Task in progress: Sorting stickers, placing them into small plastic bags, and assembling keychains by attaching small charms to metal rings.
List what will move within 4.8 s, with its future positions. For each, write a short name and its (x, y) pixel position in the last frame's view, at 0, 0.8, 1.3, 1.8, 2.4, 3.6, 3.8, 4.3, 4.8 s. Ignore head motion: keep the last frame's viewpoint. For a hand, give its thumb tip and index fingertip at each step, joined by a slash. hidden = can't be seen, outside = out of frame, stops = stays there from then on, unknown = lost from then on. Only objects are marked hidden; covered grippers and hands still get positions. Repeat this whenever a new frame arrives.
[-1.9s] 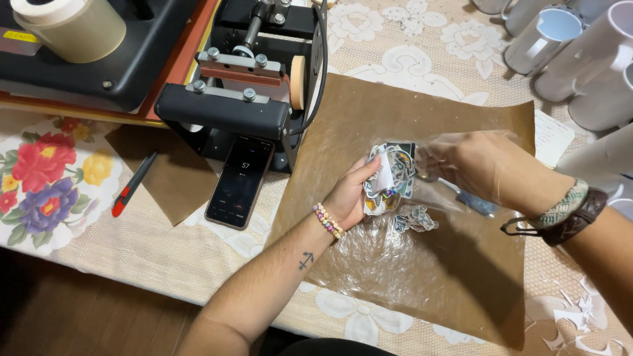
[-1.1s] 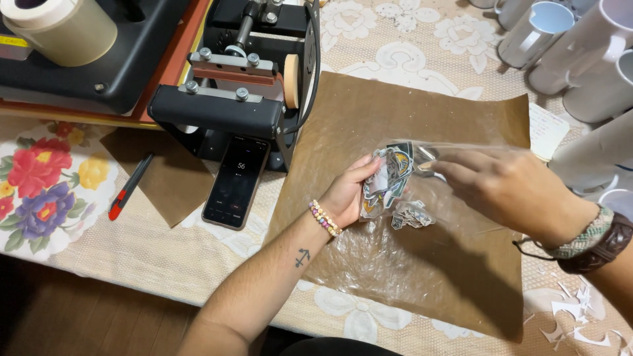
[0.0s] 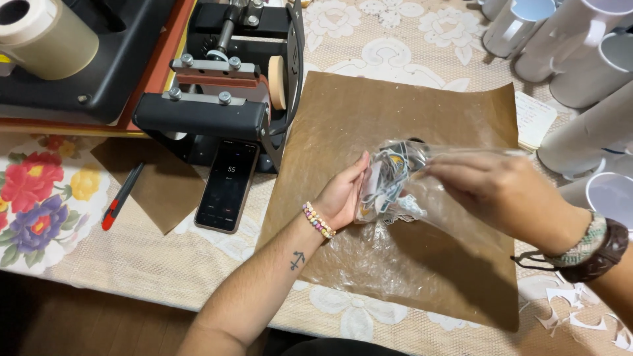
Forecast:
clear plastic bag of stickers: (390, 180) (392, 189) (386, 185) (382, 180) (352, 145) (352, 149) (351, 150) (349, 153) (339, 151)
dark blue square sticker: (461, 186) (461, 186) (461, 186) (461, 186) (461, 186) (475, 165) (492, 109) (389, 126) (361, 137)
left hand: (368, 153)/(402, 166) (369, 152)/(400, 161) (366, 150)/(400, 163) (358, 148)/(371, 148) (346, 144)/(355, 137) (343, 143)/(343, 142) (346, 147)/(348, 135) (347, 145)/(349, 136) (345, 145)/(337, 133)
right hand: (439, 187)/(426, 175) (419, 209)/(393, 199) (417, 197)/(391, 193) (417, 178)/(403, 181) (516, 136)/(517, 130) (485, 161)/(487, 154) (496, 102)/(506, 77) (391, 123)/(393, 120) (414, 55)/(414, 55)

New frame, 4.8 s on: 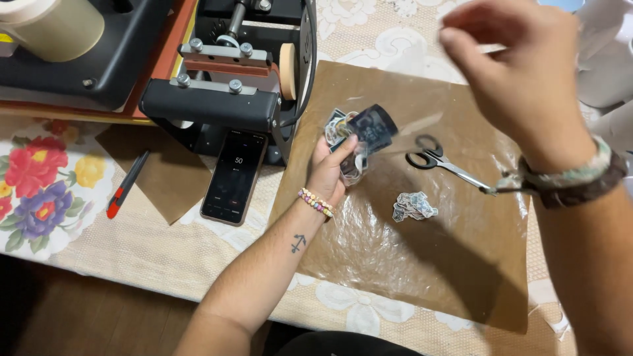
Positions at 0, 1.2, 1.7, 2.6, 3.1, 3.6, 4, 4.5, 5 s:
clear plastic bag of stickers: (351, 143) (343, 119) (338, 99) (334, 106) stops
dark blue square sticker: (372, 129) (371, 111) (368, 86) (361, 87) stops
black plastic tumbler: hidden hidden hidden (422, 86) (415, 82) (408, 78) (451, 91) (498, 226) (345, 207)
round black lid: hidden hidden hidden (471, 40) (441, 30) (413, 21) (475, 55) (530, 226) (342, 192)
left hand: (355, 137)/(347, 124) (341, 170)/(359, 132) (381, 158)/(384, 112) (447, 253)/(424, 191) (433, 230)/(446, 221) (581, 312)/(593, 274) (459, 283)/(474, 257) (420, 266)/(426, 183) (356, 232)/(358, 202)

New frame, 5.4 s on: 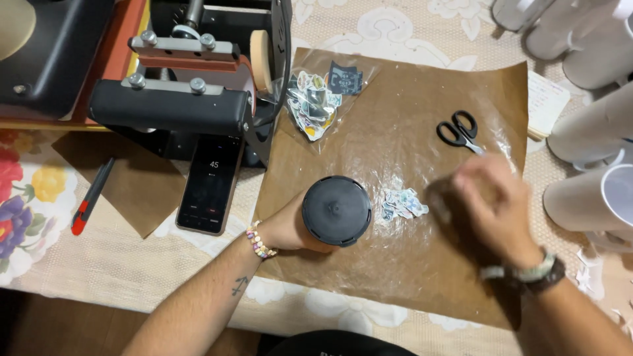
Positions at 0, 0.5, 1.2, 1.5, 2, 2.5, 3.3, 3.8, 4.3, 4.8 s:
small pile of blue-white stickers: (404, 205) (396, 193) (397, 96) (409, 95) stops
black plastic tumbler: (334, 220) (325, 204) (326, 205) (346, 209) (370, 223) (372, 216) (378, 212) (380, 212) (376, 215) (330, 166)
round black lid: (336, 210) (320, 185) (323, 188) (353, 197) (377, 213) (384, 213) hidden hidden (458, 214) (458, 214)
clear plastic bag of metal rings: hidden hidden hidden hidden hidden hidden (375, 206) (388, 203) (403, 207) (407, 204)
left hand: (340, 246)/(348, 194) (326, 235)/(333, 202) (327, 235)/(332, 209) (359, 243)/(362, 182) (389, 229)/(391, 204) (391, 233)/(396, 198) (391, 248)/(385, 184) (390, 250)/(384, 179) (389, 244)/(378, 177) (369, 218)/(288, 139)
right hand: (456, 180)/(454, 177) (386, 208)/(367, 215) (395, 77)/(383, 80) (340, 246)/(329, 171) (357, 239)/(348, 211) (358, 225)/(356, 213) (380, 220)/(394, 199) (389, 192)/(399, 193) (484, 136)/(492, 137) (419, 149)/(438, 158)

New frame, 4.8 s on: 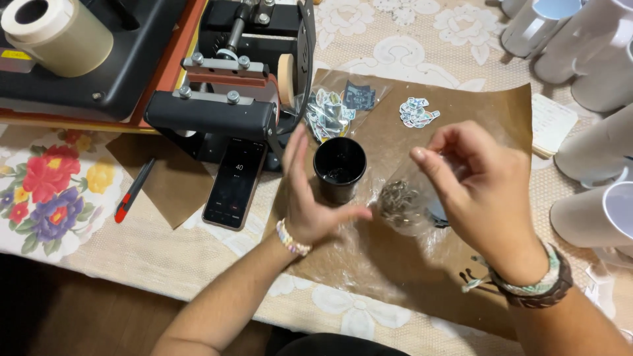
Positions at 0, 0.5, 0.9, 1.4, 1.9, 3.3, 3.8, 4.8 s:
clear plastic bag of metal rings: (404, 201) (384, 239) (349, 256) (359, 236) (369, 249) hidden (368, 258) hidden
left hand: (373, 219)/(304, 144) (390, 264)/(381, 215) (355, 239)/(356, 231) (354, 234)/(342, 201) (466, 217)/(453, 209) (446, 210)/(434, 229) (385, 240)/(396, 202) (359, 200)/(375, 187)
right hand: (414, 153)/(431, 162) (431, 187)/(445, 142) (432, 208)/(427, 208) (472, 195)/(475, 193) (464, 212)/(448, 227) (464, 203)/(457, 215) (387, 222)/(372, 220) (430, 173)/(423, 179)

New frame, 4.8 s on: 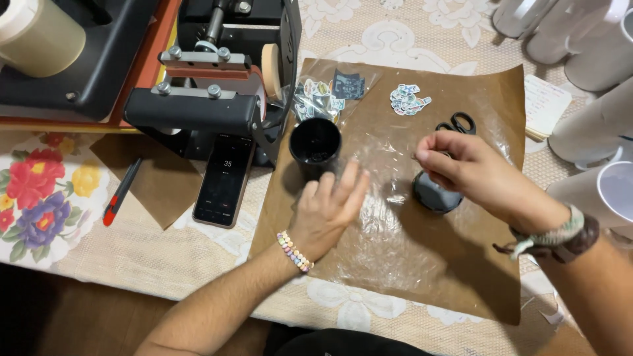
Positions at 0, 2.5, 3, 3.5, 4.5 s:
handful of metal key rings: (425, 156) (401, 204) stops
small blue charm: hidden hidden (492, 200) (399, 218) (377, 216)
single metal key ring: hidden hidden hidden (411, 210) (395, 219)
left hand: (351, 188)/(367, 174) (400, 223)/(404, 205) (392, 222)/(401, 219) (402, 237)/(402, 222) (384, 216)/(386, 210)
right hand: (423, 158)/(416, 164) (608, 191)/(598, 185) (562, 200)/(551, 192) (413, 225)/(413, 208) (402, 221)/(397, 210)

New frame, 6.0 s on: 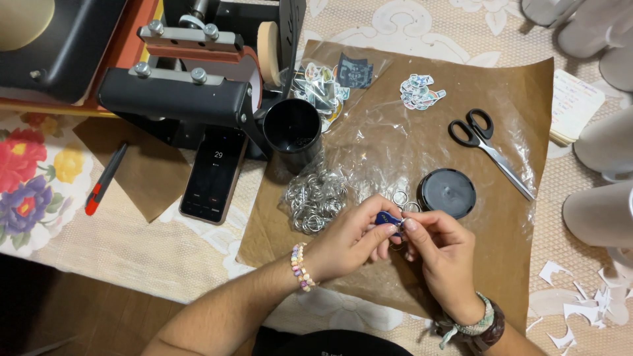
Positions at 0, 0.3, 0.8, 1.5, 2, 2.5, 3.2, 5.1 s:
small blue charm: (387, 221) (388, 221) (382, 222) (384, 214) (398, 230) (395, 229) (402, 233) (416, 149)
single metal key ring: (402, 223) (402, 225) (396, 226) (397, 217) (404, 225) (404, 228) (406, 228) (427, 149)
left hand: (392, 228)/(398, 219) (393, 228)/(400, 220) (390, 227)/(387, 217) (395, 219)/(393, 212) (400, 236)/(398, 230) (399, 235)/(399, 227) (402, 240)/(403, 235) (366, 234)/(366, 245)
right hand: (409, 224)/(405, 220) (410, 225)/(405, 225) (403, 226)/(399, 228) (402, 219)/(405, 226) (410, 221)/(414, 218) (407, 221)/(415, 219) (407, 223)/(414, 227) (632, 212)/(620, 190)

